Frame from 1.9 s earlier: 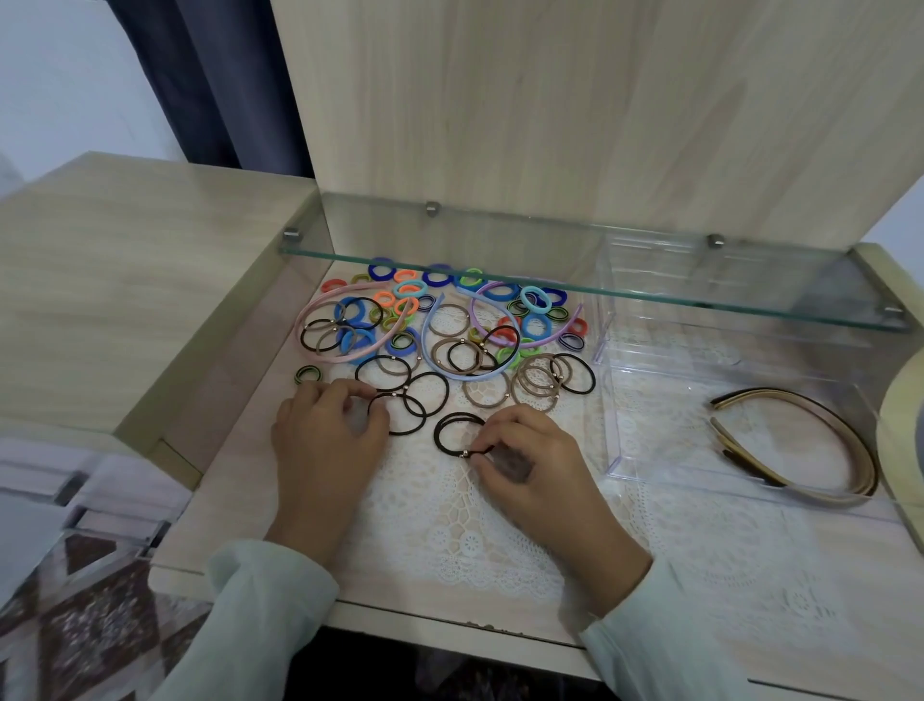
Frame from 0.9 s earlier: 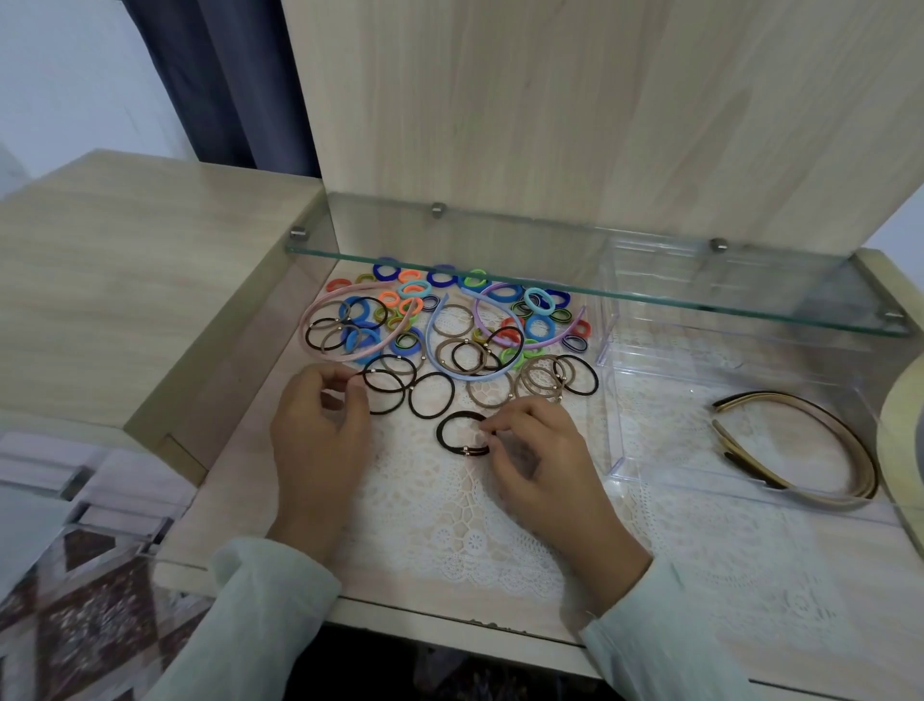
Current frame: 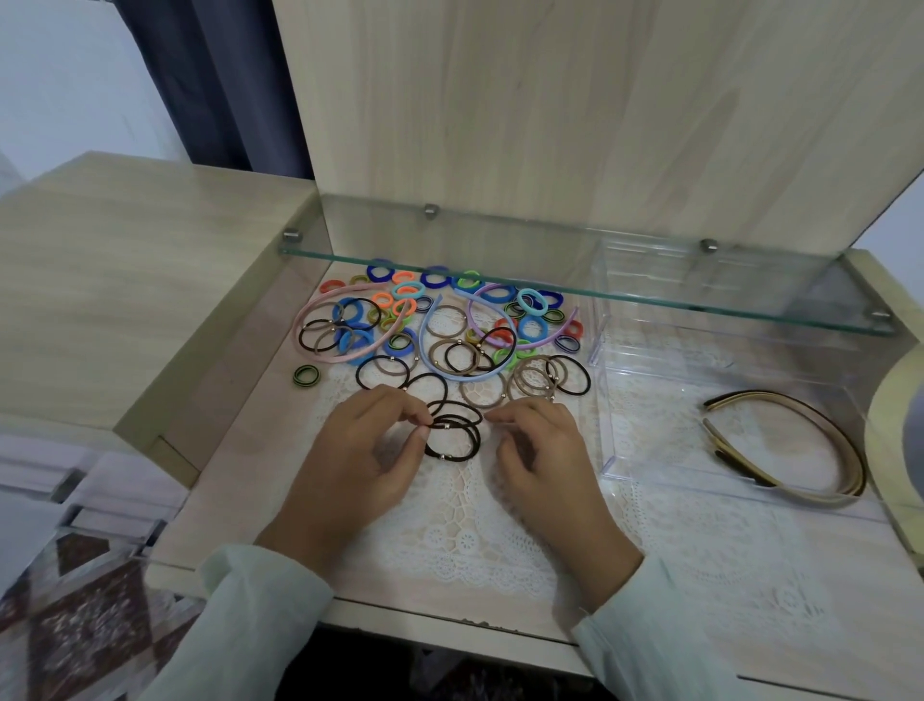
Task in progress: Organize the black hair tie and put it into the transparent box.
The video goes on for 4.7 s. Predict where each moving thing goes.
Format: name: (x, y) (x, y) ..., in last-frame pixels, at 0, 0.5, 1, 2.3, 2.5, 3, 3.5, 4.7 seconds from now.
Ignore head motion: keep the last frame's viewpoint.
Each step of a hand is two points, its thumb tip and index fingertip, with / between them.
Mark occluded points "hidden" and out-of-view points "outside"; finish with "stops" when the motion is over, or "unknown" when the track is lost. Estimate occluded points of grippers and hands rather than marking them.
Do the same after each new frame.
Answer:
black hair tie: (453, 413) (448, 440) hidden hidden hidden hidden hidden hidden
black hair tie: (426, 393) (426, 393) (426, 393) (492, 376) (486, 379) (473, 406) (457, 442) hidden
black hair tie: (383, 373) (383, 373) (383, 373) (389, 414) (390, 420) (390, 424) (407, 415) (425, 389)
left hand: (419, 427)/(425, 422) (414, 453)/(433, 440) (374, 416)/(371, 385) (372, 412)/(376, 400) (371, 417)/(377, 407) (371, 411)/(375, 406) (387, 397)/(392, 392) (390, 385)/(395, 387)
right hand: (505, 430)/(485, 416) (508, 429)/(486, 416) (507, 397)/(467, 378) (492, 396)/(490, 387) (486, 403)/(491, 393) (483, 421)/(482, 417) (467, 456)/(468, 451) (510, 424)/(494, 420)

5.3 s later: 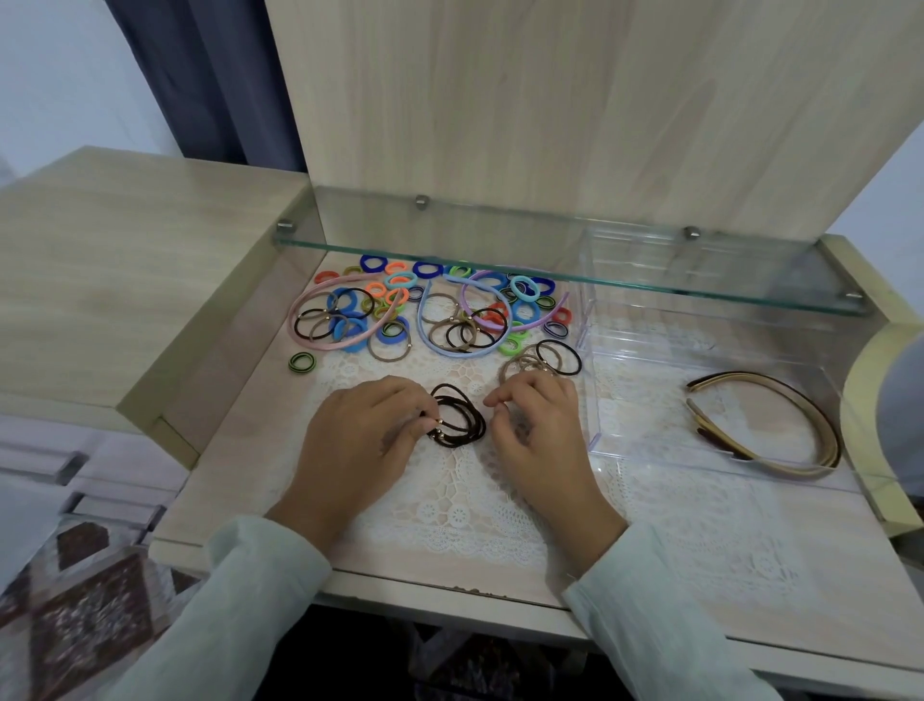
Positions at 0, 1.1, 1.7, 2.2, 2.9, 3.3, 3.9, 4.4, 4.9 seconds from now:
bunch of black hair ties: (456, 421) (448, 418) (447, 395) (467, 360) (477, 350) (470, 350) (470, 354) (473, 356) (475, 363)
left hand: (427, 414)/(432, 416) (398, 387)/(409, 352) (378, 363)/(400, 348) (430, 346)/(461, 365) (456, 334)/(490, 331) (444, 330)/(480, 325) (448, 338)/(474, 326) (461, 343)/(480, 332) (465, 347)/(486, 337)
right hand: (501, 404)/(487, 401) (459, 441)/(456, 429) (452, 413)/(455, 406) (466, 369)/(468, 364) (479, 374)/(480, 365) (479, 375)/(480, 371) (480, 374)/(478, 375) (480, 372)/(480, 375) (487, 365)/(485, 366)

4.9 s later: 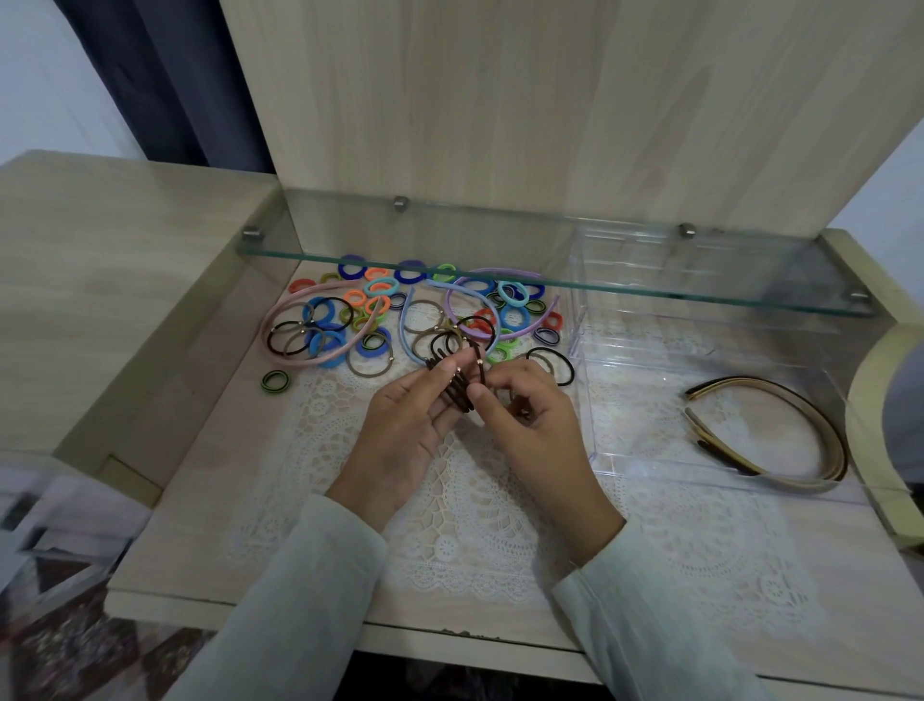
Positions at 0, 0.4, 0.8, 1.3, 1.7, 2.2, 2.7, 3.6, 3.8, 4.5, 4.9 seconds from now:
bunch of black hair ties: (461, 380) (461, 381) (460, 381) (455, 383) (439, 377) (448, 371) (491, 389) (626, 420) (625, 433) (618, 444) (614, 441)
left hand: (449, 364)/(472, 352) (451, 364)/(476, 353) (444, 359)/(479, 350) (412, 347)/(493, 359) (397, 339)/(481, 353) (420, 321)/(456, 346) (482, 370)/(480, 373) (610, 396)/(605, 391) (611, 415)/(610, 407) (614, 418)/(612, 410) (601, 386)/(593, 389)
right hand: (473, 383)/(471, 384) (486, 377)/(469, 367) (481, 382)/(468, 369) (454, 404)/(462, 394) (438, 407)/(440, 385) (455, 405)/(453, 375) (528, 415)/(510, 399) (656, 468)/(634, 445) (643, 473)/(629, 461) (630, 473)/(615, 457) (660, 425)/(641, 421)

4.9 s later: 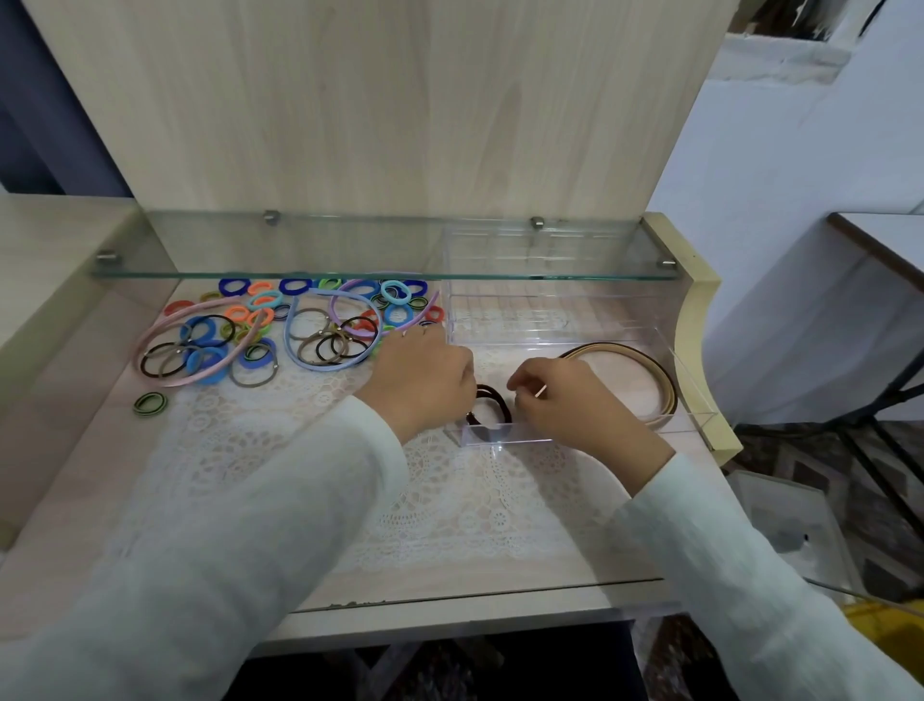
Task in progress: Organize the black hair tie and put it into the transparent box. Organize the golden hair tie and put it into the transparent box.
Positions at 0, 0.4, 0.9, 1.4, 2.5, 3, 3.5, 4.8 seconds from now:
left hand: (470, 363)/(469, 369) (477, 364)/(470, 370) (469, 367)/(470, 376) (468, 367)/(481, 372) (478, 431)/(469, 361) (478, 436)/(468, 352) (375, 386)/(363, 331) (304, 342)/(305, 339)
right hand: (524, 390)/(511, 390) (494, 407)/(504, 406) (518, 387)/(519, 417) (524, 382)/(493, 398) (521, 389)/(477, 382) (517, 388)/(474, 376) (494, 362)/(477, 341) (365, 402)/(349, 381)

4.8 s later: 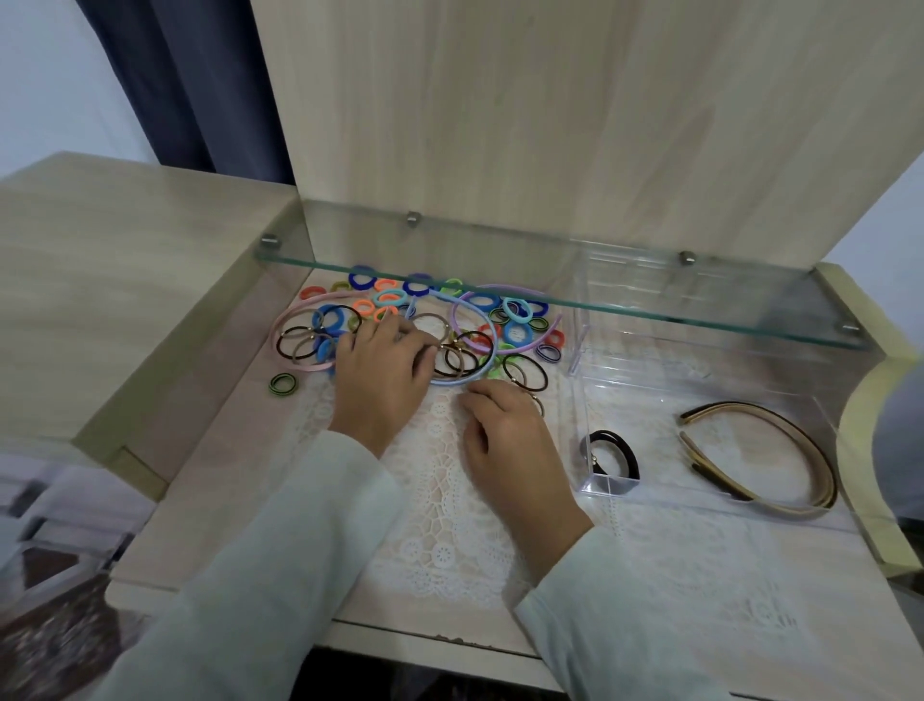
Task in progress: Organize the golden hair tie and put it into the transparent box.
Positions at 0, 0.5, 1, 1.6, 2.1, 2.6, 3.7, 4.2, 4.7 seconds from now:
golden hair tie: (446, 358) (450, 359) (419, 406) (418, 415) stops
golden hair tie: hidden (493, 403) (479, 395) (451, 415) (451, 415) (454, 402) (419, 411) hidden hidden
golden hair tie: (376, 368) (376, 368) (376, 368) (376, 368) (358, 389) (366, 386) (391, 376) (420, 407) (420, 409)
left hand: (425, 347)/(423, 343) (425, 340)/(425, 336) (400, 420)/(406, 411) (368, 398)/(379, 381) (365, 402)/(352, 406) (359, 409)/(353, 407) (365, 385)/(366, 379) (399, 419)/(401, 410) (372, 401)/(382, 386)
right hand: (478, 421)/(466, 396) (480, 409)/(491, 410) (493, 413)/(488, 408) (505, 418)/(478, 395) (482, 424)/(469, 410) (463, 411)/(459, 407) (503, 397)/(502, 382) (525, 419)/(540, 381) (526, 403)/(523, 378)

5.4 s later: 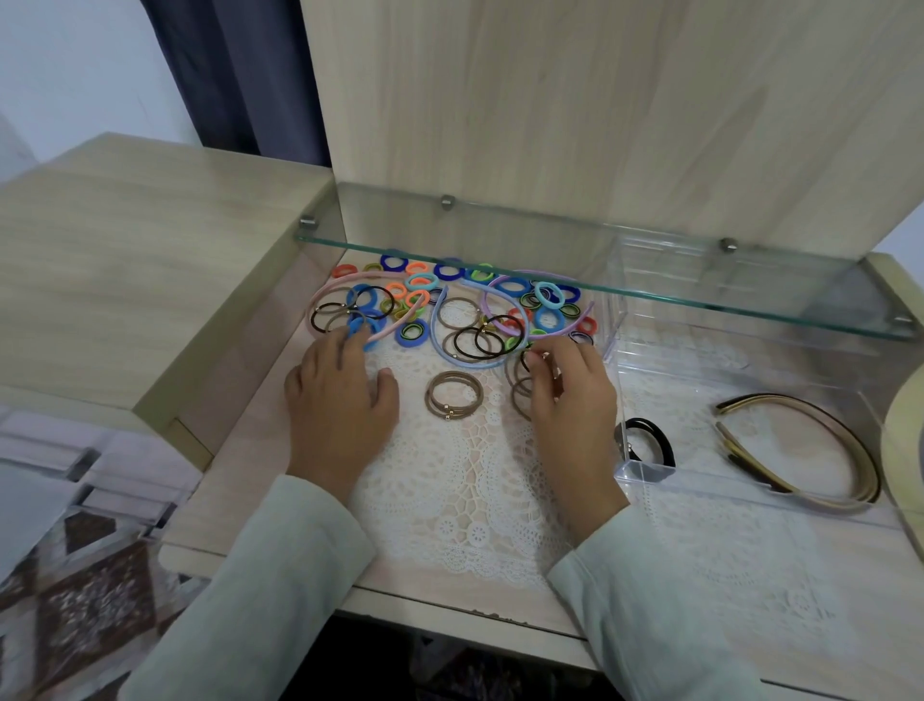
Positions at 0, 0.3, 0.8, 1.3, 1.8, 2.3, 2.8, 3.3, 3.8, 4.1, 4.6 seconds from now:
golden hair tie: (527, 369) (528, 359) (451, 381) (451, 391) hidden hidden hidden hidden hidden hidden hidden
golden hair tie: (332, 317) (332, 317) (332, 317) (332, 317) (345, 310) (366, 306) (439, 343) (457, 393) (452, 393) hidden hidden
left hand: (382, 373)/(362, 333) (395, 378)/(378, 336) (380, 377)/(369, 338) (371, 373)/(365, 335) (344, 324)/(337, 310) (351, 316)/(358, 309) (412, 345)/(418, 337) (439, 395)/(446, 386) (402, 387)/(412, 351) (405, 382)/(396, 335) (391, 380)/(408, 336)
right hand: (538, 355)/(534, 352) (525, 363)/(520, 349) (454, 395)/(450, 379) (466, 385)/(466, 366) (517, 375)/(531, 343) (509, 377)/(531, 343) (494, 384)/(528, 348) (494, 385)/(524, 351) (478, 423)/(462, 388) (475, 421)/(465, 406) (476, 417)/(477, 411)

